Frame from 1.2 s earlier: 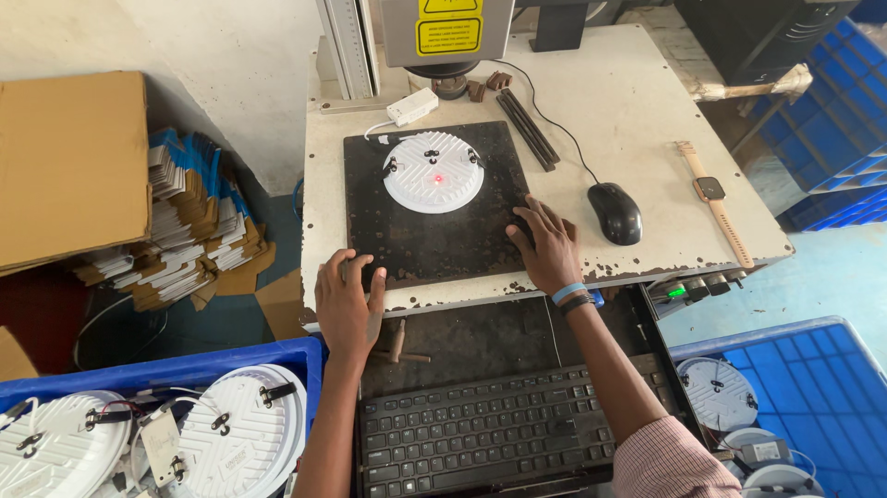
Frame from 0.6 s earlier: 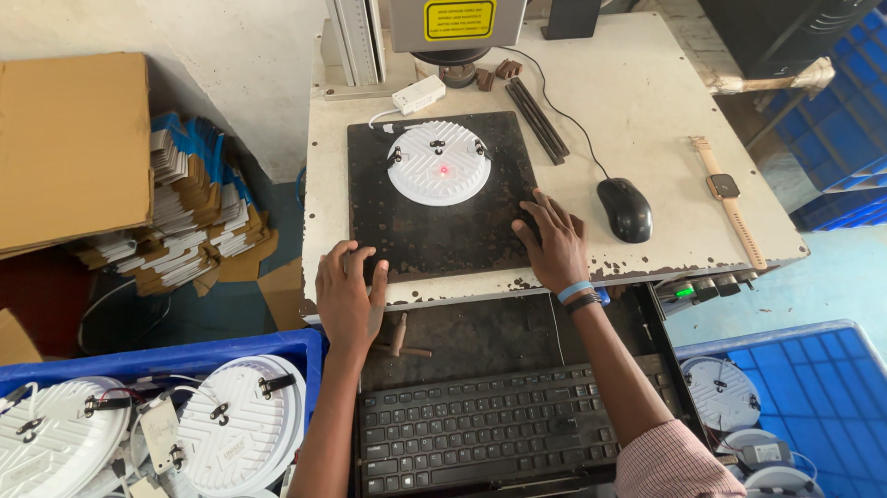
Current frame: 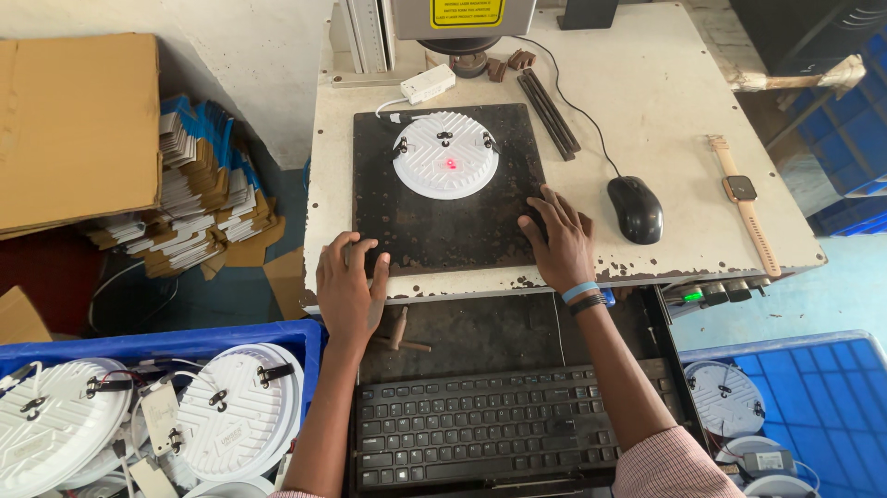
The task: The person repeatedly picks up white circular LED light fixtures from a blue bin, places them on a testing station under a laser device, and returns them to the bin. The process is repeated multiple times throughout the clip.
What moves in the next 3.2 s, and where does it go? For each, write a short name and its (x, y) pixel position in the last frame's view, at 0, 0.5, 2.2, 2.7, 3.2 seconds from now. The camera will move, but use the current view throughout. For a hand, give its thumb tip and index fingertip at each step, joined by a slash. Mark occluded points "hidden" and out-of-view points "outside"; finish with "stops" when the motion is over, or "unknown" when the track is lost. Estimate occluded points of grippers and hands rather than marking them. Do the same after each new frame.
white round LED light fixture with wired driver: (445, 155) (449, 156) outside outside outside
left hand: (386, 258)/(373, 245) (405, 145)/(410, 123) outside outside outside

